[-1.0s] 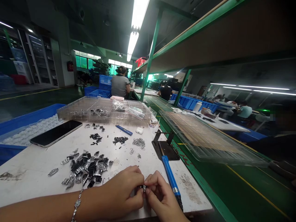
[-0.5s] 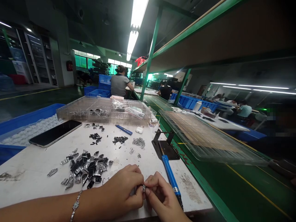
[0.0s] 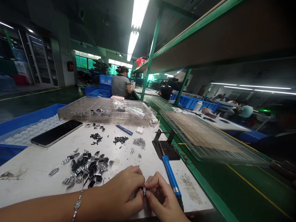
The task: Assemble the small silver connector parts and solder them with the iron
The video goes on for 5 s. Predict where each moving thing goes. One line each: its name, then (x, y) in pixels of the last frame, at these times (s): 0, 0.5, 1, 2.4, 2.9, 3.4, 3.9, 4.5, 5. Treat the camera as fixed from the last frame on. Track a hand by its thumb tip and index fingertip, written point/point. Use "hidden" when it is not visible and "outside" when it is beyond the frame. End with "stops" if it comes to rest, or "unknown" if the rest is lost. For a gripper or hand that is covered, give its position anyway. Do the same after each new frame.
blue soldering iron: (168, 167) (168, 167) (168, 167) (168, 167) (170, 170) (183, 178) (207, 200) (190, 189) (189, 188)
small silver and black connector: (144, 191) (144, 186) (145, 178) (146, 180) (149, 193) (144, 179) (142, 166) stops
left hand: (141, 194)/(141, 197) (140, 189)/(139, 195) (143, 179)/(143, 192) (144, 185)/(146, 179) (153, 199)/(149, 194) (147, 179)/(144, 177) (144, 168)/(142, 164) (143, 165)/(141, 163) (144, 166)/(143, 163)
right hand: (148, 190)/(147, 191) (145, 183)/(147, 185) (147, 180)/(148, 176) (164, 181)/(163, 177) (181, 189)/(166, 178) (187, 194)/(180, 191) (208, 205)/(209, 197) (196, 185)/(195, 193) (193, 184)/(193, 191)

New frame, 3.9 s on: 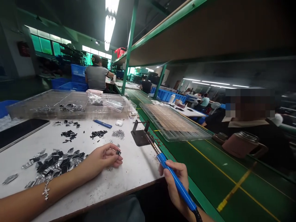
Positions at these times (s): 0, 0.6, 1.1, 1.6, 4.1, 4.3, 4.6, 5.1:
blue soldering iron: (166, 165) (156, 161) (156, 161) (157, 160) hidden (159, 178) (156, 180) (156, 180)
small silver and black connector: (118, 152) (118, 152) (118, 151) (118, 151) (119, 155) (119, 156) (120, 157) (120, 159)
left hand: (120, 153)/(119, 151) (119, 151)/(118, 150) (120, 152)/(120, 150) (119, 152)/(119, 149) (120, 158)/(120, 155) (121, 158)/(121, 156) (121, 160)/(120, 156) (121, 161)/(121, 158)
right hand: (166, 168)/(167, 163) (160, 157)/(160, 163) (158, 157)/(158, 162) (161, 155)/(162, 162) unknown

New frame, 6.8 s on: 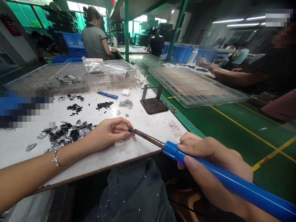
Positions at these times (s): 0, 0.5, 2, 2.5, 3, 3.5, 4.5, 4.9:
blue soldering iron: (178, 154) (176, 155) (193, 125) (172, 122) (168, 123) (164, 121) stops
small silver and black connector: (130, 130) (131, 131) (131, 130) (131, 127) (130, 125) (131, 132) (133, 135) (133, 136)
left hand: (131, 133)/(132, 128) (131, 135)/(133, 129) (131, 132)/(132, 129) (131, 129)/(133, 126) (129, 126)/(132, 124) (129, 136)/(132, 131) (131, 137)/(132, 132) (129, 135)/(131, 134)
right hand: (182, 156)/(180, 154) (182, 156)/(179, 154) (197, 125)/(197, 125) (172, 127)/(167, 118) (173, 123)/(165, 116) (158, 130)/(159, 123) (136, 139)/(134, 133) (136, 141)/(135, 135)

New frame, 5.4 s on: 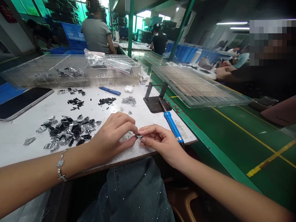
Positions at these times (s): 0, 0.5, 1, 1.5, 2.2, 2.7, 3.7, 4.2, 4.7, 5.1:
small silver and black connector: (139, 136) (138, 128) (142, 130) (142, 131) (143, 126) (143, 126) (141, 131) (139, 135) stops
left hand: (134, 134)/(137, 134) (136, 131)/(136, 127) (103, 83)/(120, 89) (111, 88)/(115, 93) (124, 141)/(123, 141) (125, 133)/(128, 132) (137, 132)/(137, 134) (140, 138)/(134, 140) stops
right hand: (142, 140)/(141, 134) (143, 134)/(142, 127) (146, 129)/(146, 128) (145, 130)/(145, 129) (147, 126)/(146, 124) (147, 128)/(146, 126) (143, 134)/(144, 129) (143, 137)/(143, 134) stops

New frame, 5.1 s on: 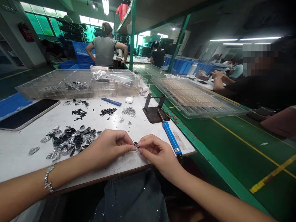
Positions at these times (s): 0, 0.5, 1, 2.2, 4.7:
small silver and black connector: (136, 146) (136, 146) (137, 147) (137, 145) (123, 136)
left hand: (136, 147)/(132, 149) (137, 147)/(132, 150) (138, 149)/(131, 152) (134, 147)/(137, 145) (119, 138)/(124, 139)

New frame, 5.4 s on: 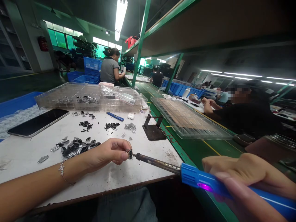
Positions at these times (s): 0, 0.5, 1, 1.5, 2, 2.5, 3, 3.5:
blue soldering iron: hidden hidden (190, 155) (161, 147) stops
small silver and black connector: (130, 154) (131, 155) (131, 153) (131, 154) (131, 156) (129, 149) (109, 114) (82, 114)
left hand: (128, 156)/(127, 155) (128, 157)/(128, 156) (130, 153)/(131, 156) (129, 158)/(130, 154) (128, 159)/(132, 156) (128, 152)/(130, 148) (112, 117)/(110, 114) (88, 115)/(83, 113)

